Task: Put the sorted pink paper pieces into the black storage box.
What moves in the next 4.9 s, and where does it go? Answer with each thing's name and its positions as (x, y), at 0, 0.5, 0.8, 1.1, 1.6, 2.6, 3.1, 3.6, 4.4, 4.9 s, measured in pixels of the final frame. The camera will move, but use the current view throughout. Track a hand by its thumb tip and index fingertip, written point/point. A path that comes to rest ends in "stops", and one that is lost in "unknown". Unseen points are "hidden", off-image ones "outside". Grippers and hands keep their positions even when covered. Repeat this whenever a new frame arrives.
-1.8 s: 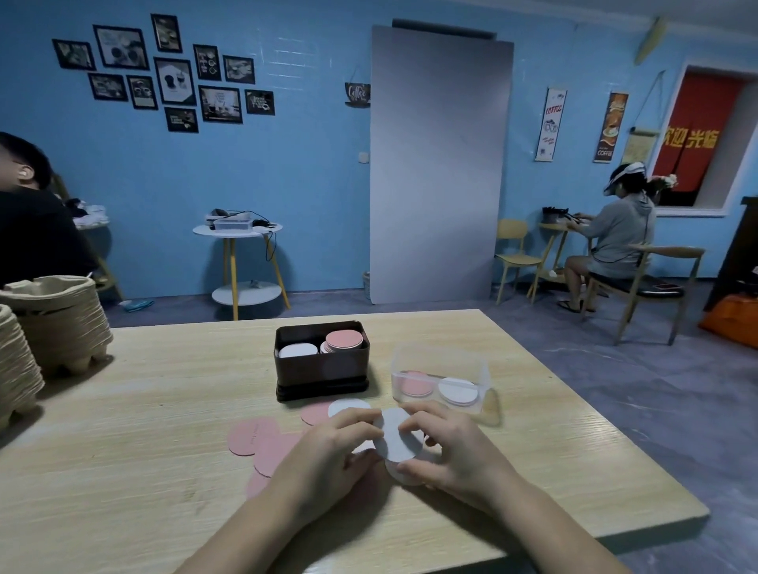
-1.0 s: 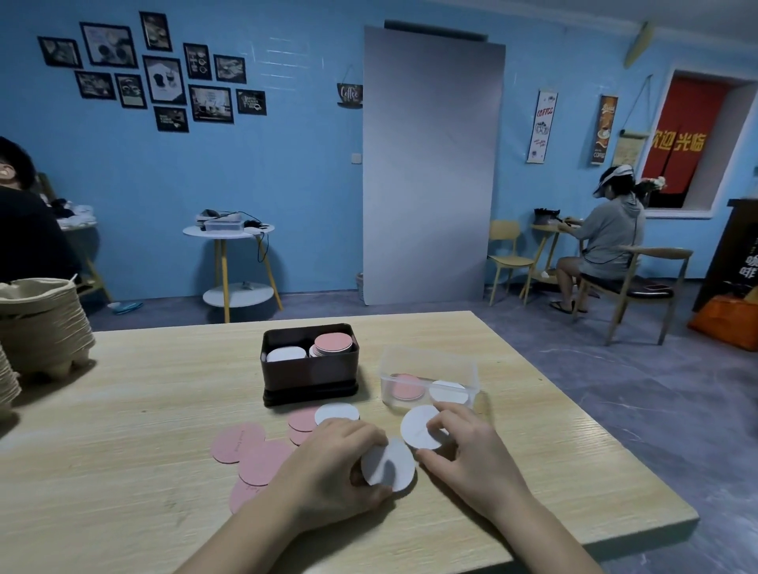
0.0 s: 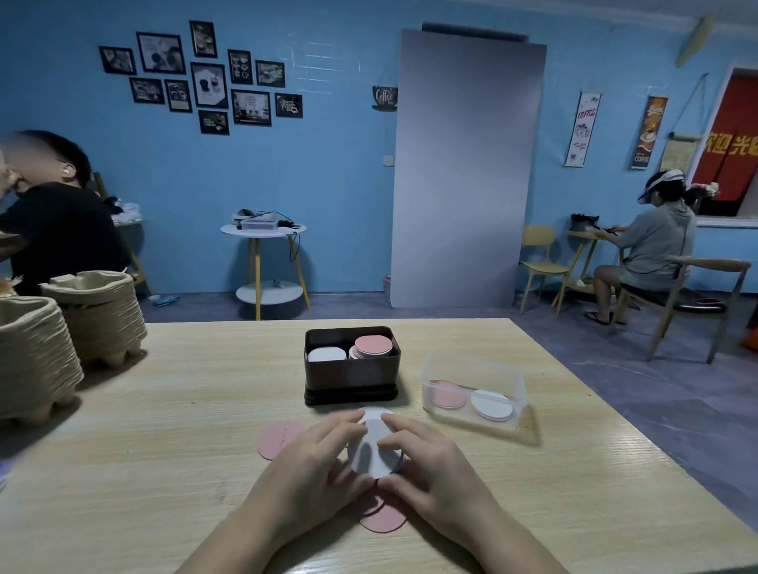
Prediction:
white paper disc stack: (383, 447) (383, 446) (408, 434) (407, 440) (413, 435) (381, 448) (380, 455) (368, 392) (324, 347) (327, 352)
white paper disc: (372, 447) (376, 453) (378, 456) (369, 462) (365, 461) hidden hidden hidden hidden hidden
left hand: (369, 480)/(366, 440) (356, 464)/(360, 444) (372, 475)/(377, 429) (371, 479)/(358, 467) (359, 484)/(358, 447) (361, 483)/(357, 454) (365, 481)/(360, 454) (330, 414)/(330, 388) (309, 388)/(314, 358) (303, 395)/(308, 378)
right hand: (381, 478)/(381, 450) (382, 475)/(394, 452) (403, 459)/(423, 444) (402, 469)/(423, 452) (405, 462)/(428, 450) (384, 479)/(391, 445) (376, 491)/(385, 455) (361, 418)/(376, 399) (312, 352)/(329, 339) (355, 364)/(358, 366)

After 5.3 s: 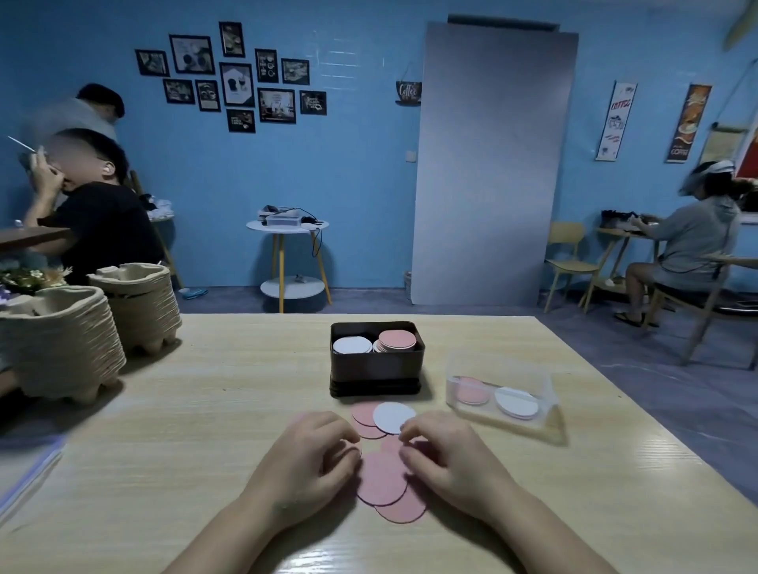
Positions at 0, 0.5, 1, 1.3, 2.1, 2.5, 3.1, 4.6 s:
pink paper disc: (381, 478) (383, 475) (424, 444) (426, 444) (410, 457) (402, 456) (395, 440) (379, 431)
pink paper disc: (403, 505) (403, 505) (403, 505) (399, 486) (397, 478) (394, 470) hidden hidden
left hand: (356, 452)/(356, 447) (349, 474)/(356, 458) (396, 512)/(390, 461) (407, 511)/(384, 466) (406, 498)/(399, 442) (379, 487)/(397, 426) (367, 463)/(396, 419) (330, 471)/(333, 436)
right hand: (402, 449)/(403, 444) (386, 499)/(387, 457) (426, 468)/(429, 435) (425, 465)/(433, 437) (416, 492)/(409, 447) (412, 482)/(402, 453) (405, 463)/(396, 433) (375, 460)/(380, 435)

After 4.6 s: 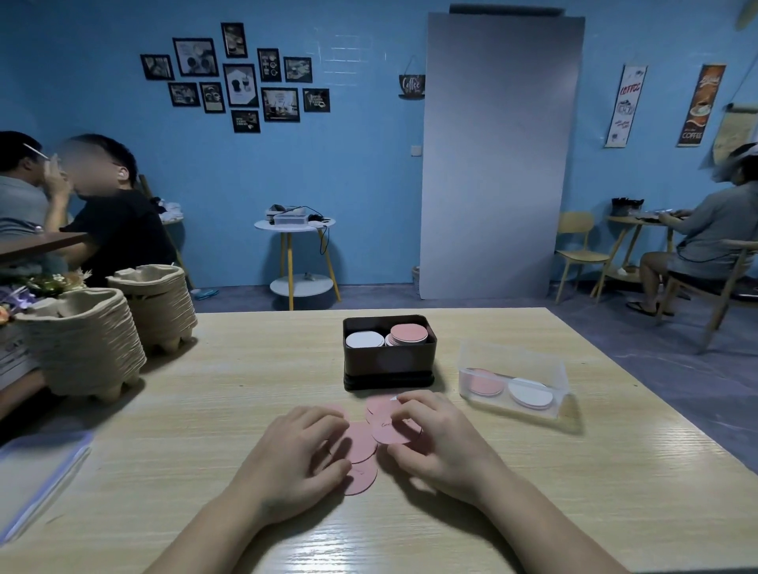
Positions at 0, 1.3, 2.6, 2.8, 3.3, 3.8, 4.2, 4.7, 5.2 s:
pink paper disc: (355, 443) (388, 427) (393, 433) (393, 433) (395, 431) (397, 430) hidden hidden hidden
pink paper disc: (323, 421) (323, 421) (323, 421) (323, 421) (331, 423) (327, 418) (388, 434) (391, 429) (398, 425)
left hand: (348, 463)/(349, 429) (379, 450)/(379, 412) (374, 446)/(379, 430) (374, 447)/(376, 437) (343, 435)/(342, 413) (336, 430)/(322, 399) (386, 462)/(386, 412) (363, 449)/(373, 431) (350, 488)/(355, 428)
right hand: (392, 451)/(395, 426) (393, 454)/(389, 415) (386, 465)/(391, 434) (386, 463)/(394, 436) (388, 462)/(396, 431) (390, 459)/(398, 428) (388, 464)/(383, 413) (389, 461)/(391, 425) (393, 456)/(399, 423)

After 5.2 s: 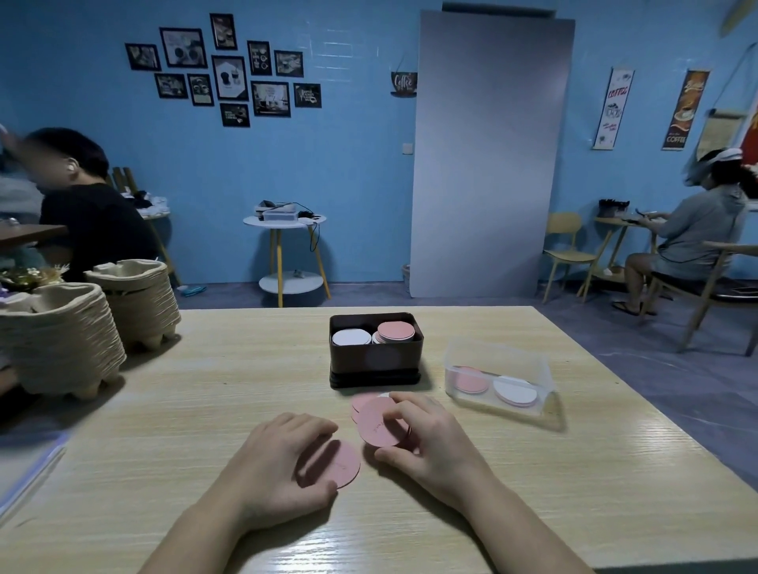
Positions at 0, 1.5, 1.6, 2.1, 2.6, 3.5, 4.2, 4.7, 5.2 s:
pink paper disc: (334, 464) (375, 426) (377, 423) (379, 324) (349, 324) (351, 333) stops
pink paper disc: hidden hidden hidden (408, 438) (408, 438) (408, 438) (408, 439) (418, 422) (425, 418)
left hand: (333, 486)/(340, 426) (360, 450)/(360, 422) (358, 445)/(359, 415) (332, 357)/(336, 344) (332, 358)/(339, 345) (346, 371)/(348, 365) (378, 439)/(380, 422) (378, 438)/(380, 419) (382, 437)/(385, 429)
right hand: (377, 453)/(384, 421) (371, 456)/(375, 423) (373, 453)/(373, 414) (371, 342)/(379, 323) (340, 336)/(351, 321) (397, 365)/(396, 369) (402, 456)/(417, 429) (418, 437)/(421, 417) (418, 431)/(426, 411)

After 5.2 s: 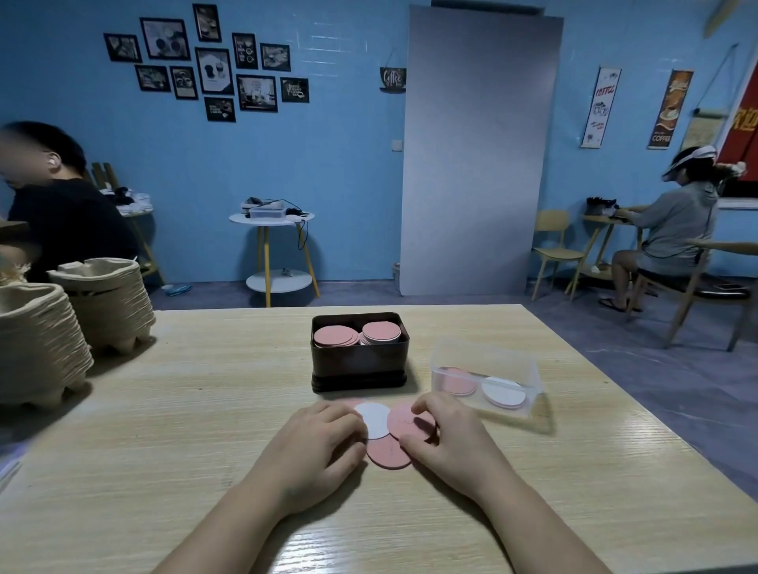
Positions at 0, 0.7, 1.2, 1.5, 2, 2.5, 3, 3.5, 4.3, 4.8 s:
white paper disc: (372, 420) (356, 419) (375, 426) (377, 427) (378, 424) (379, 428) (388, 418) (390, 420) (390, 432) hidden
pink paper disc: hidden hidden hidden hidden hidden hidden (343, 424) (342, 432) (373, 431) (378, 421)
left hand: (364, 444)/(367, 436) (353, 440)/(349, 411) (364, 448)/(364, 431) (357, 446)/(364, 431) (354, 442)/(362, 431) (357, 440)/(365, 437) (347, 438)/(347, 414) (347, 445)/(341, 406) (369, 457)/(371, 424) (358, 444)/(360, 424)
right hand: (402, 437)/(411, 415) (408, 431)/(415, 407) (377, 454)/(379, 411) (377, 455)/(379, 416) (375, 459)/(380, 425) (375, 464)/(383, 431) (382, 449)/(396, 426) (383, 449)/(395, 424) (375, 462)/(369, 410) (377, 450)/(380, 408)

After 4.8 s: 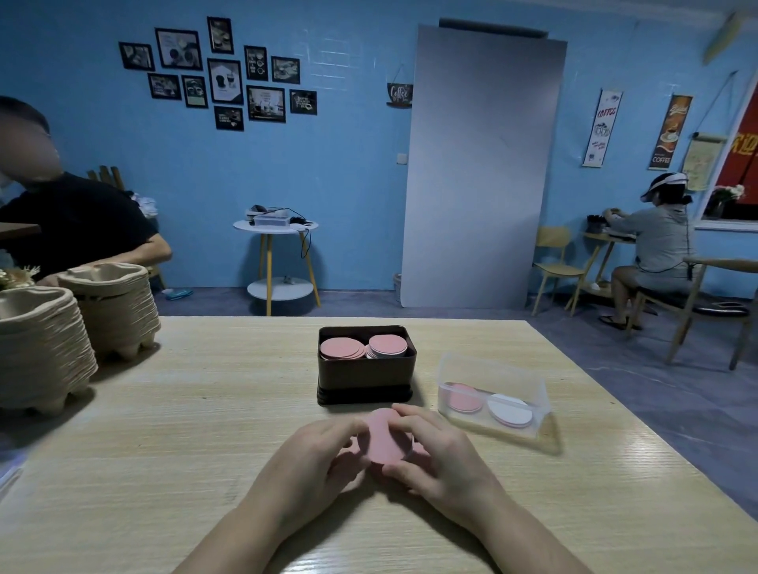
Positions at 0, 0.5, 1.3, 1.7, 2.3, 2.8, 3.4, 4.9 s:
pink paper disc: hidden hidden (334, 450) (353, 432) (384, 441) (383, 444) (393, 390) (340, 342)
left hand: (366, 460)/(368, 440) (370, 456)/(372, 438) (336, 465)/(329, 425) (346, 457)/(343, 420) (365, 462)/(373, 438) (369, 456)/(377, 444) (345, 405)/(347, 385) (352, 379)/(356, 369)
right hand: (385, 467)/(388, 423) (381, 478)/(383, 433) (387, 468)/(395, 434) (388, 462)/(397, 430) (382, 472)/(384, 436) (378, 478)/(382, 439) (390, 416)/(399, 394) (390, 357)/(390, 356)

